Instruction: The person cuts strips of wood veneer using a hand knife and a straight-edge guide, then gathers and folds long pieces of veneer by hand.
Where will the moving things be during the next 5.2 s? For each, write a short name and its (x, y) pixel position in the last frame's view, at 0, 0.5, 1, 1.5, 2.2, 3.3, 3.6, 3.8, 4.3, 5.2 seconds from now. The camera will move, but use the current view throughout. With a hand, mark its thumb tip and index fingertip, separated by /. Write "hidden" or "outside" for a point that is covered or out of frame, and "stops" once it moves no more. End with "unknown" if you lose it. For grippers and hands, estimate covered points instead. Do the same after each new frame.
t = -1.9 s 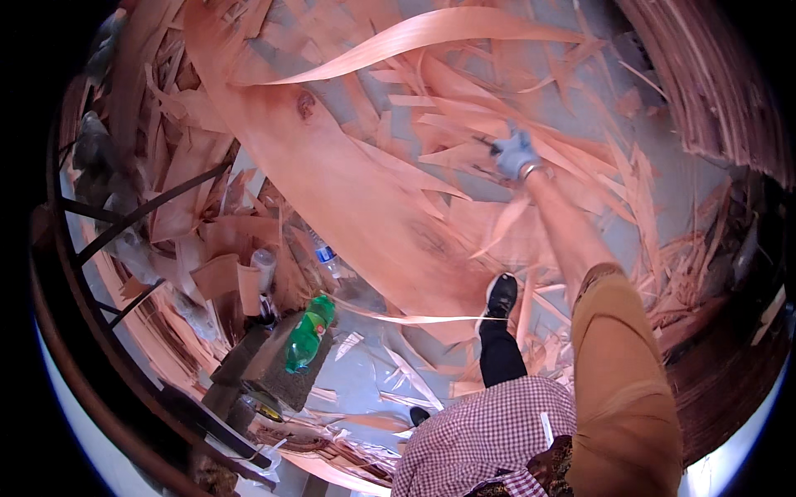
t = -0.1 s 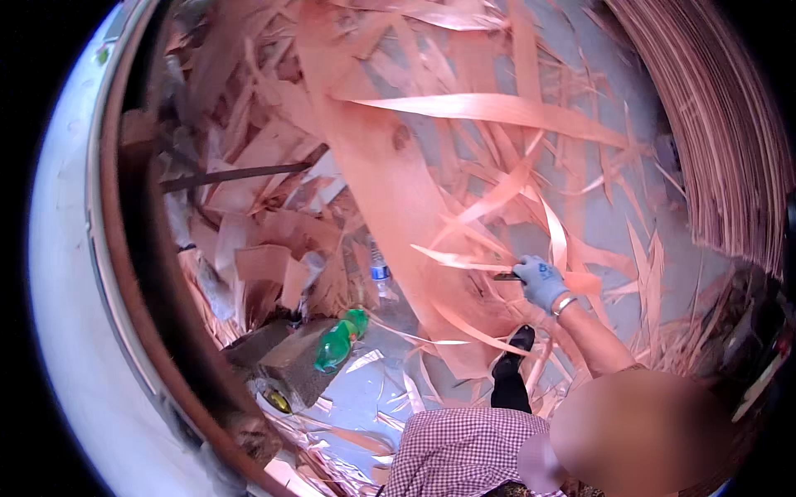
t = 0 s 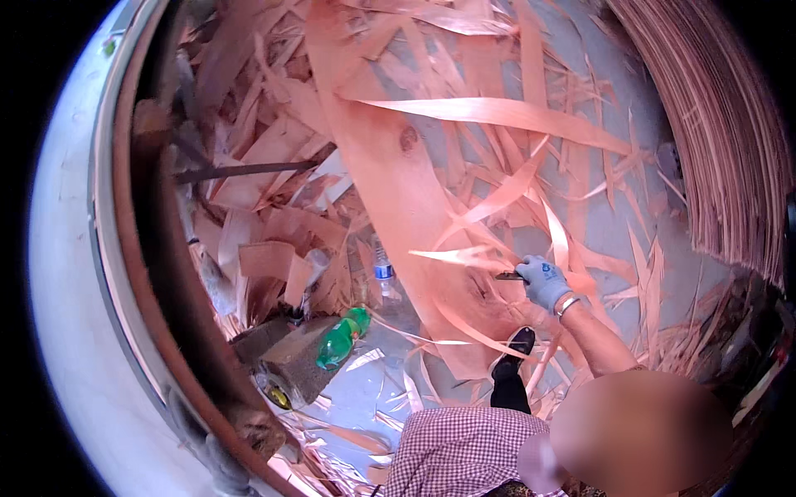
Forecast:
dark hand knife: (510, 276) (503, 212) (509, 140) (492, 251) hidden (97, 401) (138, 362) (150, 378) (168, 422) (230, 481)
long tapered veneer strip: (498, 111) (498, 111) (498, 111) (440, 199) (706, 306) (144, 383) (179, 349) (171, 360) (171, 419) (171, 419)
pointed veneer scrap: (479, 260) (491, 233) (476, 249) (476, 249) hidden hidden hidden hidden hidden hidden
large split veneer sheet: hidden hidden hidden hidden (161, 272) (161, 272) (161, 272) (166, 283) (156, 312) (144, 363)
right hand: (525, 280)/(519, 278) (515, 226)/(507, 221) (518, 134)/(514, 130) (497, 261)/(493, 242) (765, 341)/(752, 306) (118, 406)/(104, 388) (160, 375)/(146, 354) (164, 392)/(145, 375) (172, 427)/(175, 423) (234, 484)/(236, 474)

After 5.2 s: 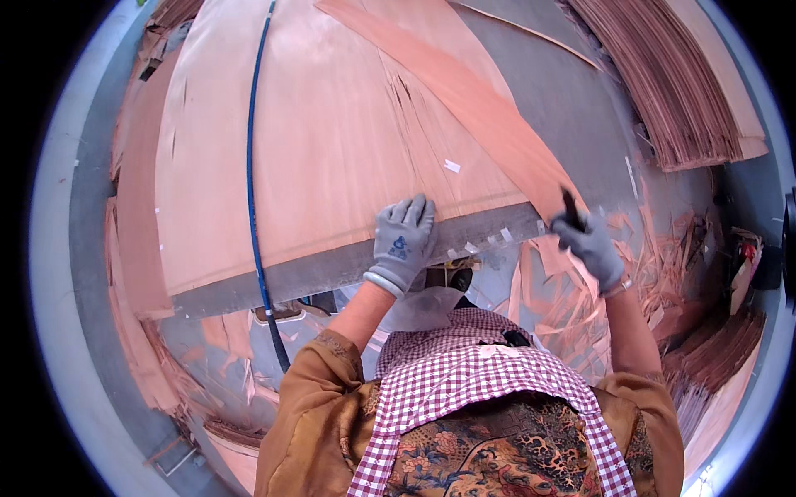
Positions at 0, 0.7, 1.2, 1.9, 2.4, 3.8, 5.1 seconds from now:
dark hand knife: (571, 209) (572, 264) (513, 211) (472, 203) (458, 207) (477, 176) (510, 241)
white tape strip: hidden (548, 296) (496, 255) (456, 245) (431, 223) (448, 195) (432, 196)
left hand: (433, 226)/(431, 201) (434, 228)/(432, 200) (436, 232)/(433, 209) (438, 233)/(433, 230) (420, 207)/(427, 206) (441, 229)/(428, 196) (471, 261)/(478, 228)
right hand: (559, 233)/(553, 223) (558, 294)/(552, 293) (504, 229)/(498, 238) (457, 225)/(450, 220) (443, 231)/(440, 231) (478, 198)/(471, 194) (497, 256)/(499, 242)

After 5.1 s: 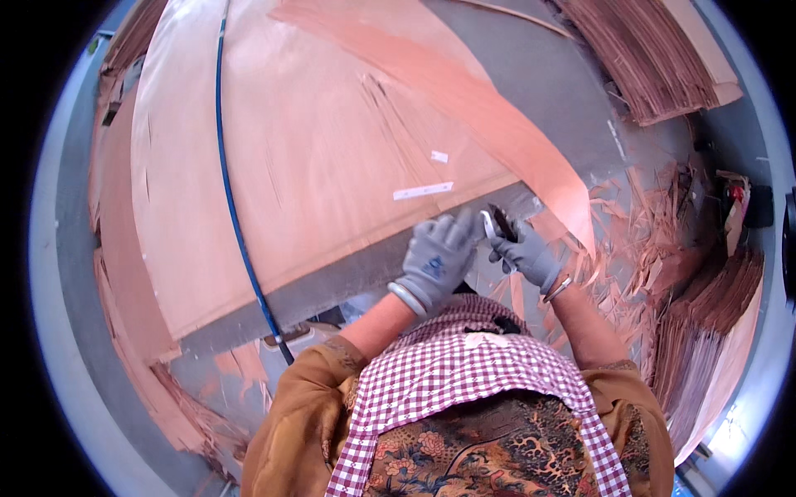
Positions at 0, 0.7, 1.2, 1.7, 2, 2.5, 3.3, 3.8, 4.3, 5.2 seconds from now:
dark hand knife: (502, 224) (589, 201) (603, 196) (586, 217) (628, 251) (515, 223) (540, 242) (585, 227) (614, 194) (509, 248)
long tapered veneer strip: (466, 102) (466, 102) (466, 102) (466, 102) (466, 102) (466, 102) (466, 102) (466, 102) (485, 104) (402, 124)
left hand: (468, 252)/(468, 218) (463, 259)/(470, 229) (464, 252)/(474, 224) (502, 232)/(498, 196) (498, 224)/(502, 191) (439, 253)/(440, 241) (452, 264)/(458, 235) (458, 249)/(457, 224) (487, 128)/(482, 132) (350, 49)/(351, 50)
right hand: (492, 242)/(491, 226) (583, 210)/(583, 200) (587, 208)/(586, 199) (578, 222)/(582, 205) (641, 250)/(637, 237) (507, 245)/(501, 235) (533, 253)/(529, 241) (570, 236)/(565, 227) (577, 211)/(575, 184) (492, 262)/(494, 234)

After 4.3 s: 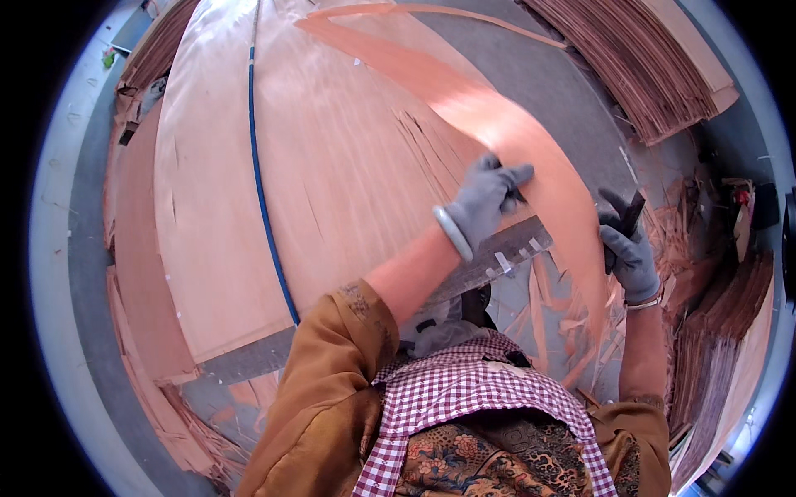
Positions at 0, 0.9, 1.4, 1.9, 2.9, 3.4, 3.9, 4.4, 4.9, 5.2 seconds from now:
dark hand knife: (632, 214) (540, 271) (527, 280) (442, 116) (429, 97) (397, 103) (402, 137) (483, 212) (397, 100) (433, 125)
long tapered veneer strip: (516, 139) (436, 159) (430, 163) (430, 140) (422, 141) (433, 157) (424, 130) (429, 157) stops
left hand: (523, 162)/(518, 166) (386, 85)/(385, 85) (373, 108)/(361, 107) (380, 111)/(380, 96) (378, 116)/(372, 95) (380, 117)/(373, 96) (390, 117)/(371, 98) (399, 121)/(368, 95) stops
right hand: (601, 231)/(598, 208) (526, 284)/(525, 259) (521, 293)/(524, 278) (444, 133)/(446, 140) (440, 114)/(448, 115) (399, 115)/(407, 121) (415, 162)/(423, 158) (494, 223)/(504, 218) (410, 107)/(420, 109) (444, 137)/(455, 139)

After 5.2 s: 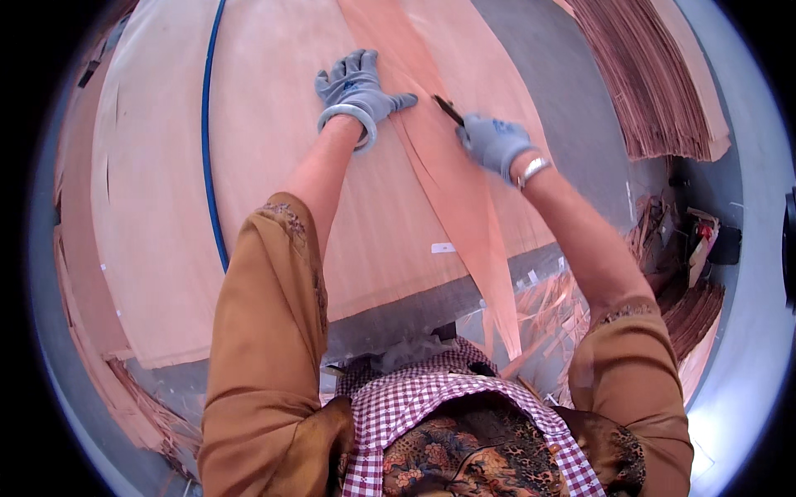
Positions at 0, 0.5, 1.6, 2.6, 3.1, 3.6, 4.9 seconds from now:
dark hand knife: (450, 112) (466, 238) (479, 170) (457, 140) hidden hidden (478, 76)
long tapered veneer strip: (448, 162) (448, 162) (448, 162) (377, 80) (669, 130) (587, 330) hidden
right hand: (463, 132)/(472, 135) (473, 275)/(480, 268) (466, 186)/(479, 190) (449, 155)/(440, 154) (678, 256)/(678, 232) (614, 312)/(614, 303) (470, 99)/(467, 99)

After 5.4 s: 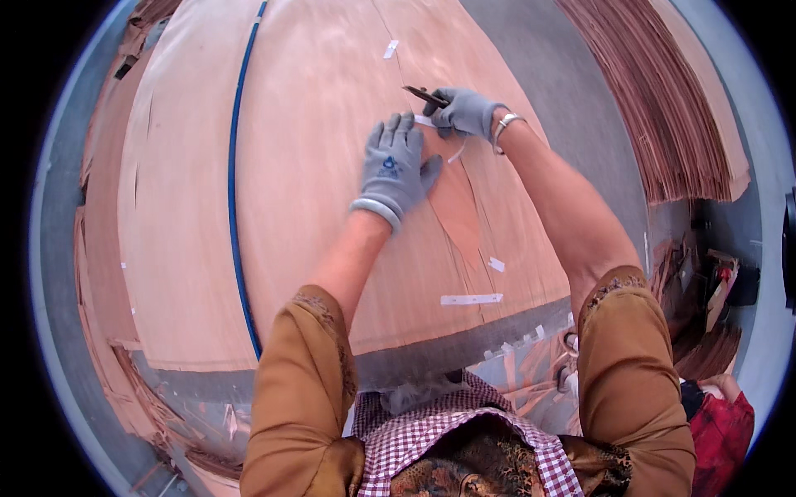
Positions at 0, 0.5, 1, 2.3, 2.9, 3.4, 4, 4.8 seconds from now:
dark hand knife: (429, 98) (467, 131) (474, 166) (468, 214) (552, 253) (597, 300) (482, 388) (466, 399)
white tape strip: (430, 123) (449, 153) (419, 118) (419, 118) (419, 118) (419, 118) (419, 118) hidden
left hand: (431, 158)/(417, 130) (434, 157)/(427, 118) (470, 219)/(472, 185) (464, 280)/(447, 241) (478, 240)/(468, 200) (472, 218)/(471, 180) outside (342, 470)/(339, 467)
right hand: (431, 122)/(428, 121) (468, 162)/(469, 166) (482, 191)/(482, 188) (476, 239)/(480, 236) (545, 272)/(543, 271) (586, 315)/(573, 313) (466, 400)/(457, 397) (454, 407)/(454, 409)

